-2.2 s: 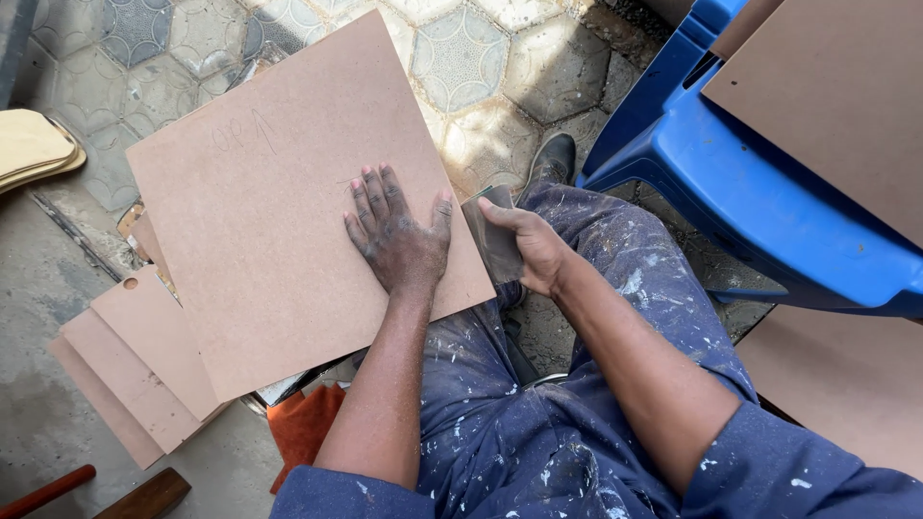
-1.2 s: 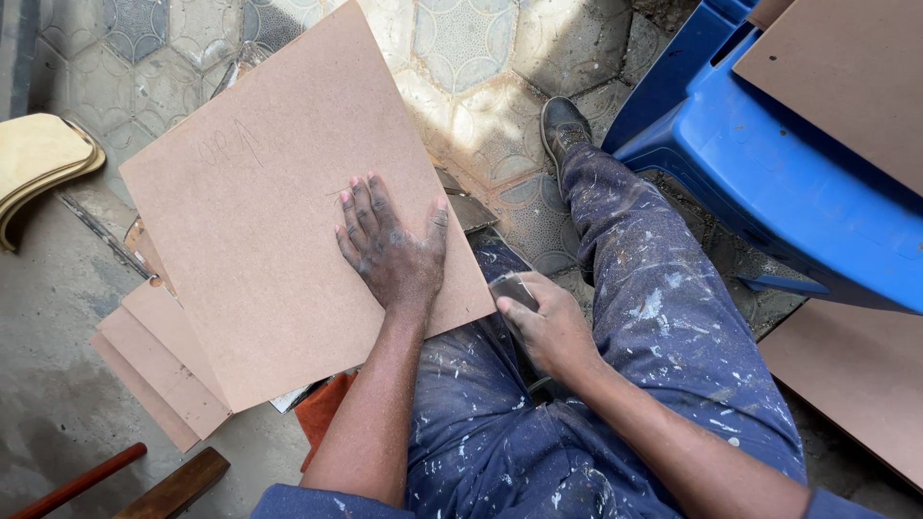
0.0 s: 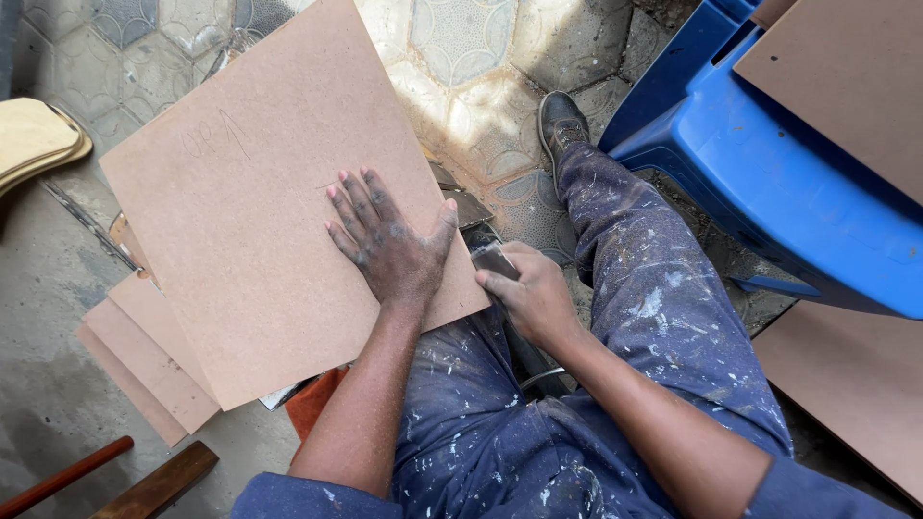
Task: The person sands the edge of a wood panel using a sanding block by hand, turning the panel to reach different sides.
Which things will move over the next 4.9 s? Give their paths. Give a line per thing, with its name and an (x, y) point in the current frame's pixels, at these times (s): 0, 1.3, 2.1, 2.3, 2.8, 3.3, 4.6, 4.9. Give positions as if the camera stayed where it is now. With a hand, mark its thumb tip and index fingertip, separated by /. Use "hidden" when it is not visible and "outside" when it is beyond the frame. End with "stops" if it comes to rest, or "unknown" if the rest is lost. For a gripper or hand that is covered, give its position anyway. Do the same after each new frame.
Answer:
dark gray sandpaper block: (495, 267) (484, 267) (502, 292) (454, 197) (473, 191) (519, 276) (496, 261) (513, 251)
left hand: (458, 204)/(369, 169) (432, 214)/(385, 184) (433, 213)/(386, 185) (430, 208)/(382, 184) (434, 205)/(382, 180) (436, 205)/(381, 181) (459, 214)/(379, 180) (446, 234)/(399, 196)
right hand: (483, 281)/(488, 281) (479, 283)/(474, 290) (491, 279)/(497, 309) (451, 200)/(453, 233) (462, 152)/(451, 180) (501, 252)/(492, 262) (488, 274)/(479, 270) (501, 259)/(493, 252)

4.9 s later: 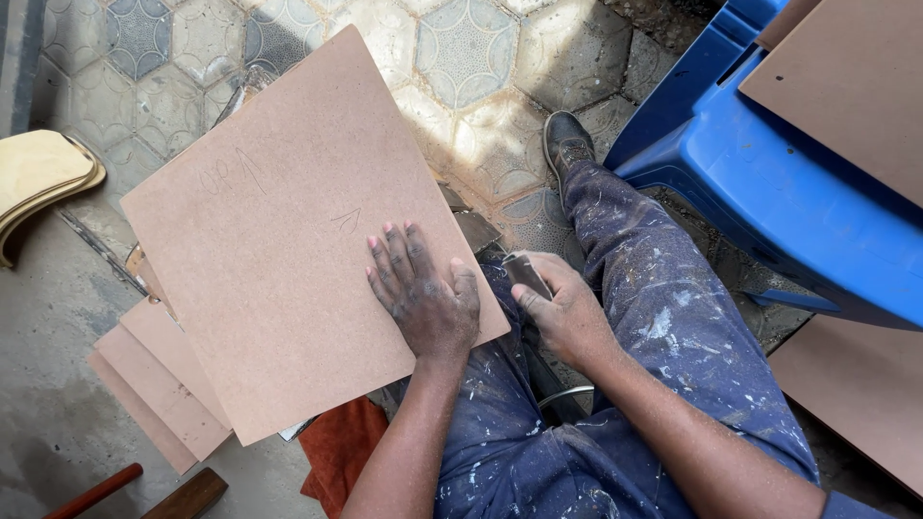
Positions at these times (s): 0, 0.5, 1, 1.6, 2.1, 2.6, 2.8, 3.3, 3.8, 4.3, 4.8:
dark gray sandpaper block: (525, 277) (465, 219) (458, 198) (404, 187) (476, 228) (485, 301) (466, 247) (520, 322) (490, 291) (512, 330) (492, 277)
left hand: (458, 261)/(410, 225) (430, 176)/(369, 147) (413, 176)/(371, 148) (365, 196)/(378, 161) (415, 187)/(382, 159) (432, 198)/(385, 169) (426, 196)/(389, 162) (438, 196)/(389, 160) (430, 192)/(389, 160) stops
right hand: (514, 285)/(505, 278) (459, 235)/(452, 232) (443, 213)/(440, 207) (408, 230)/(394, 174) (460, 230)/(458, 243) (474, 308)/(470, 313) (451, 253)/(446, 271) (515, 289)/(497, 308) (489, 290)/(488, 329) (505, 304)/(491, 344) (513, 273)/(487, 289)

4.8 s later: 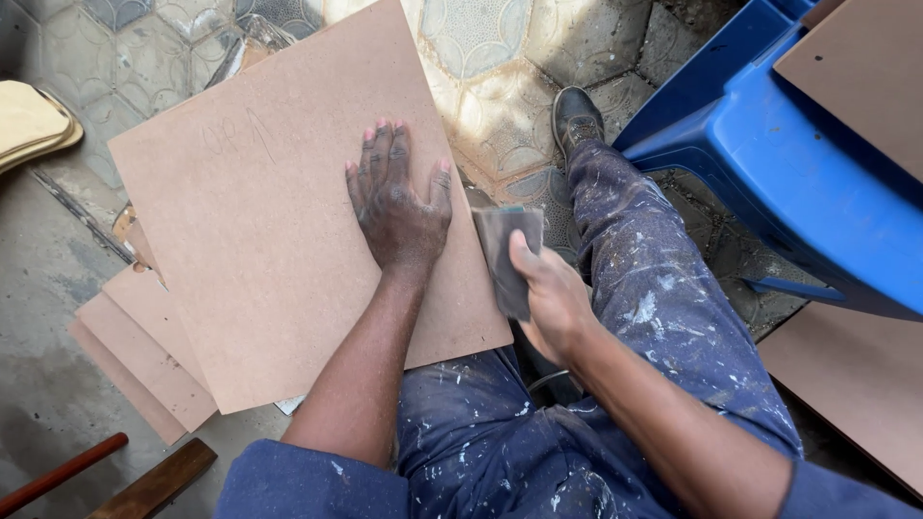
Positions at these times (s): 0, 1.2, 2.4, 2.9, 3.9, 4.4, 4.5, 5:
dark gray sandpaper block: (509, 252) (506, 267) (517, 284) (523, 305) (523, 311) (494, 246) (498, 255) (496, 238)
left hand: (445, 159)/(404, 123) (459, 203)/(416, 162) (457, 200)/(415, 158) (459, 200)/(416, 158) (464, 198)/(414, 159) (457, 196)/(416, 160) (450, 195)/(416, 159) (435, 163)/(394, 129)
right hand: (533, 249)/(503, 265) (468, 285)/(472, 260) (518, 313)/(506, 306) (513, 317)/(501, 308) (510, 317)/(504, 304) (488, 266)/(483, 259) (483, 265)/(477, 257) (481, 241)/(467, 232)

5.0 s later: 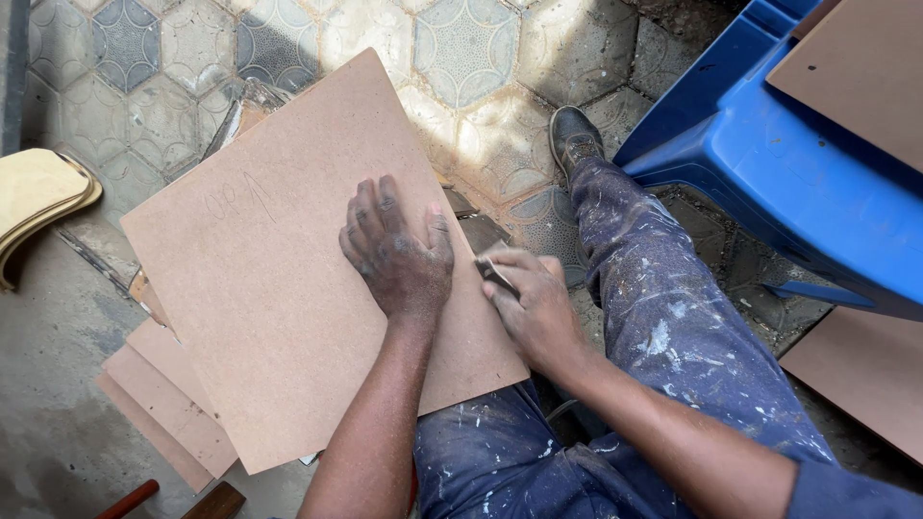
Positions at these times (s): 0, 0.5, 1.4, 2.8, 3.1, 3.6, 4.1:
dark gray sandpaper block: (496, 277) (485, 255) (508, 307) (492, 267) (486, 245) (487, 276) (488, 272)
right hand: (481, 281)/(467, 273) (476, 267)/(468, 262) (495, 313)/(484, 309) (491, 279)/(475, 279) (481, 260)/(480, 270) (469, 248)/(463, 267) (482, 283)/(474, 307)

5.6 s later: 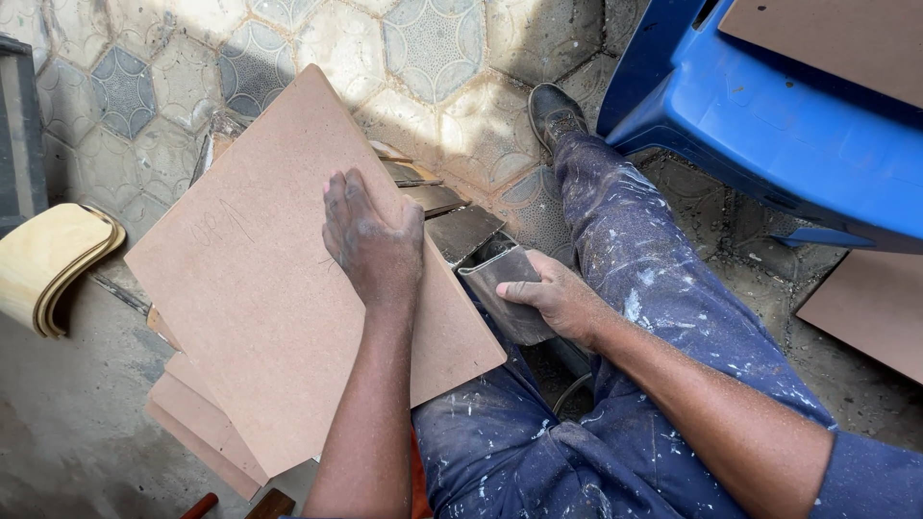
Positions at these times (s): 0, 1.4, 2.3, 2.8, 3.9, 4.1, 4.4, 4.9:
dark gray sandpaper block: (509, 294) (462, 243) (462, 252) (455, 239) (483, 231) (468, 265) (486, 244) (454, 217)
left hand: (410, 209)/(356, 173) (393, 195)/(395, 238) (393, 196)/(396, 236) (390, 195)/(394, 234) (400, 194)/(392, 239) (402, 193)/(391, 239) (407, 198)/(379, 221) (418, 224)/(353, 198)
right hand: (495, 288)/(502, 282) (455, 254)/(457, 243) (448, 269)/(459, 264) (444, 260)/(451, 259) (466, 247)/(477, 234) (455, 283)/(462, 266) (469, 260)/(480, 249) (435, 228)/(440, 217)

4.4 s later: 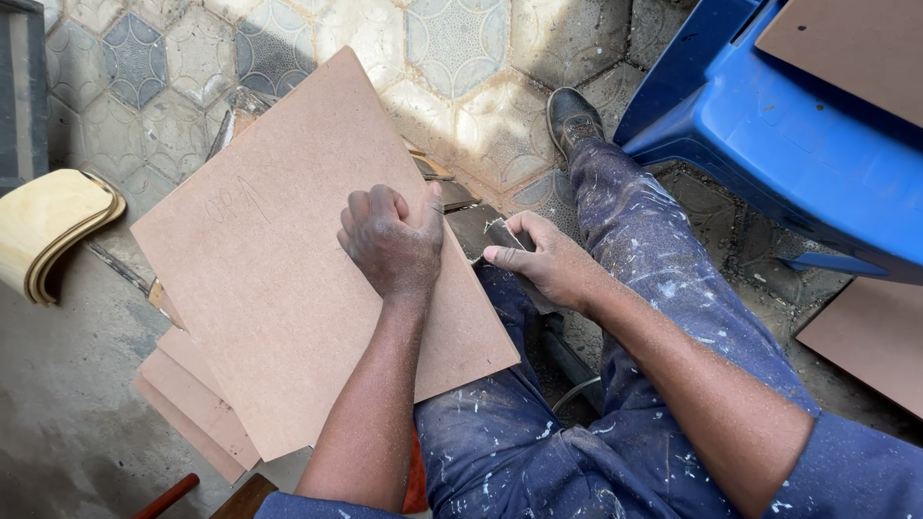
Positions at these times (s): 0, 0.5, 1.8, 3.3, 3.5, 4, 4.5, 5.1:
large square brown wood panel: (319, 265) (319, 275) (321, 293) stops
dark gray sandpaper block: (506, 242) (478, 212) (473, 240) (441, 190) (467, 236) (451, 208) (437, 183) (450, 204)
left hand: (431, 189)/(401, 211) (440, 217)/(378, 185) (396, 174)/(335, 161) (404, 171)/(338, 162) (404, 172)/(340, 163) (406, 172)/(340, 161) (402, 174)/(344, 164) (385, 180)/(346, 162)
right hand: (488, 257)/(499, 247) (459, 222)/(463, 212) (459, 252)/(458, 249) (430, 202)/(432, 195) (453, 232)/(457, 233) (442, 209)/(444, 207) (424, 193)/(434, 191) (430, 210)/(436, 204)

